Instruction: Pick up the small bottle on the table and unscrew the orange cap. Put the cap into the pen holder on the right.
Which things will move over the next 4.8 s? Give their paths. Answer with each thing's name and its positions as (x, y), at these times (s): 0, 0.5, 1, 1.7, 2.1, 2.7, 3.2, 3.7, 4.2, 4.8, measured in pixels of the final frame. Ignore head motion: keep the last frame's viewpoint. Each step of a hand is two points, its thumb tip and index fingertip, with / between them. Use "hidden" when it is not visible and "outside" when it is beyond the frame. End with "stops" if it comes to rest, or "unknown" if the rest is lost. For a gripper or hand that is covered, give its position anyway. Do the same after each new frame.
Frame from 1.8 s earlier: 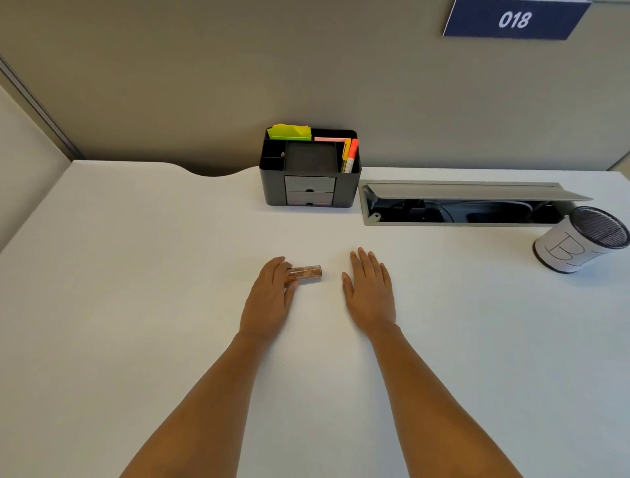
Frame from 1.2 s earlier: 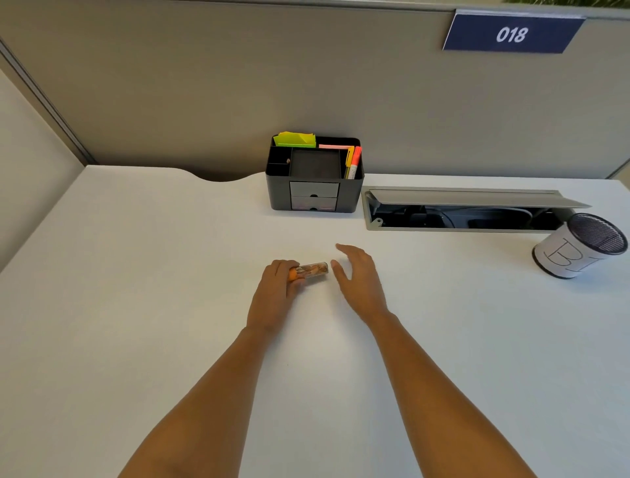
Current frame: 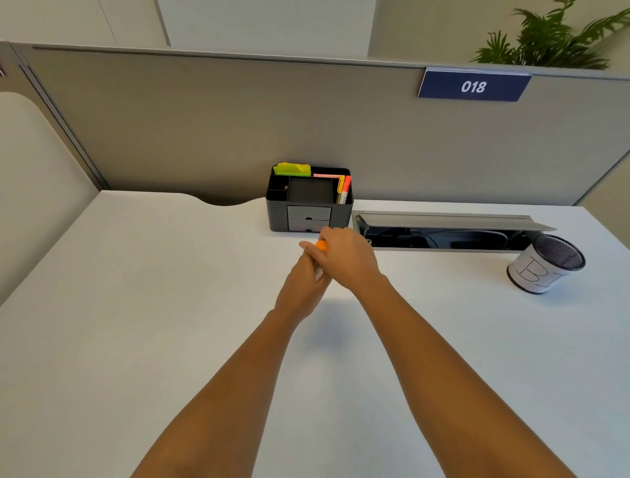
small clear bottle: (320, 266) hidden hidden hidden (328, 241) hidden hidden (323, 234) (315, 229) (313, 227)
orange bottle cap: (322, 245) (323, 243) (328, 245) (334, 238) (331, 228) (333, 231) (339, 229) (334, 215) (343, 221) (326, 220)
left hand: (333, 263)/(327, 252) (327, 260)/(324, 265) (332, 262)/(340, 256) (341, 261)/(333, 268) (341, 243)/(335, 244) (335, 245)/(333, 247) (352, 256)/(354, 243) (346, 235)/(338, 247) (336, 219)/(333, 212) (329, 219)/(328, 213)
right hand: (303, 242)/(320, 237) (313, 231)/(328, 256) (317, 235)/(330, 255) (324, 225)/(342, 251) (327, 206)/(337, 222) (316, 218)/(342, 245) (325, 222)/(344, 238) (318, 216)/(318, 215) (340, 213)/(336, 207) (340, 229)/(340, 206)

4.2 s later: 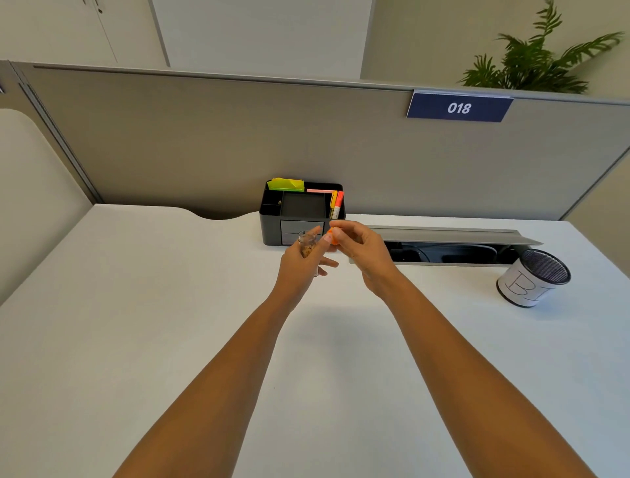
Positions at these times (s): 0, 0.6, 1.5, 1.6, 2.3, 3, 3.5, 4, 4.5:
small clear bottle: (307, 244) (304, 242) (343, 265) (347, 263) (537, 256) (551, 266) (554, 261) (562, 258) (560, 260)
orange bottle cap: (335, 237) (318, 235) (332, 237) (334, 231) (378, 265) (387, 280) stops
left hand: (328, 234)/(324, 227) (321, 234)/(320, 229) (340, 234)/(338, 225) (344, 229)/(340, 220) (387, 265)/(383, 254) (396, 280)/(395, 271) (394, 281)/(392, 270) stops
right hand: (332, 229)/(328, 222) (331, 245)/(332, 222) (329, 270)/(344, 247) (339, 275)/(349, 254) (536, 261)/(542, 255) (579, 277)/(570, 263) (560, 261)/(565, 250) (560, 260)/(561, 247) (551, 257)/(560, 254)

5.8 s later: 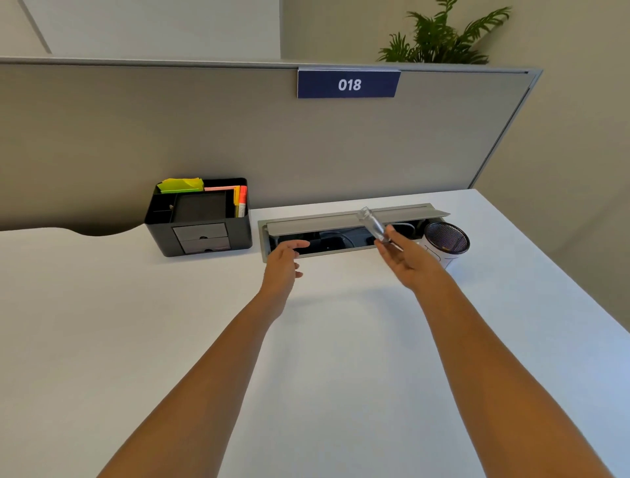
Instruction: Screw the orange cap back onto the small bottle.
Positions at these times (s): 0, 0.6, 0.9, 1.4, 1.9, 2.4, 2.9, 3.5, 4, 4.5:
small clear bottle: (374, 226) (259, 249) (244, 257) (204, 270) (205, 278) (208, 281) (203, 282) (204, 275) (204, 273) (197, 267)
orange bottle cap: hidden hidden hidden (254, 256) (215, 258) (214, 270) (212, 274) (202, 248) (205, 248) (198, 238)
left hand: (286, 248)/(306, 242) (256, 234)/(263, 241) (242, 243)/(255, 251) (209, 260)/(210, 261) (217, 274)/(211, 266) (219, 280)/(215, 269) (216, 284)/(210, 275) (194, 257)/(220, 261) (195, 253)/(218, 254) (197, 244)/(207, 244)
right hand: (386, 228)/(381, 235) (272, 273)/(269, 265) (234, 274)/(236, 261) (249, 253)/(253, 248) (210, 256)/(215, 243) (210, 272)/(204, 257) (211, 279)/(200, 263) (185, 301)/(196, 237) (185, 291)/(202, 236) (179, 283)/(201, 222)

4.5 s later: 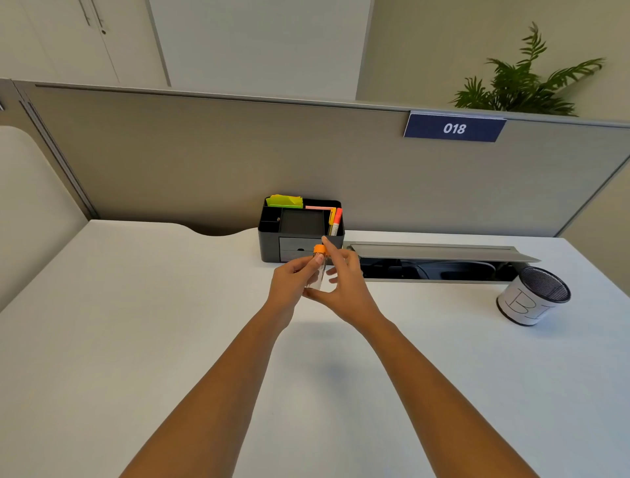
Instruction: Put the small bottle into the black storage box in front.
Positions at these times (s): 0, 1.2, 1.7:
small clear bottle: (315, 275) (310, 219) (307, 218)
orange bottle cap: (319, 250) (300, 214) (297, 212)
left hand: (320, 255)/(321, 256) (295, 292)/(290, 274) (294, 294)/(290, 275)
right hand: (300, 287)/(323, 236) (311, 225)/(313, 210) (306, 222)/(310, 211)

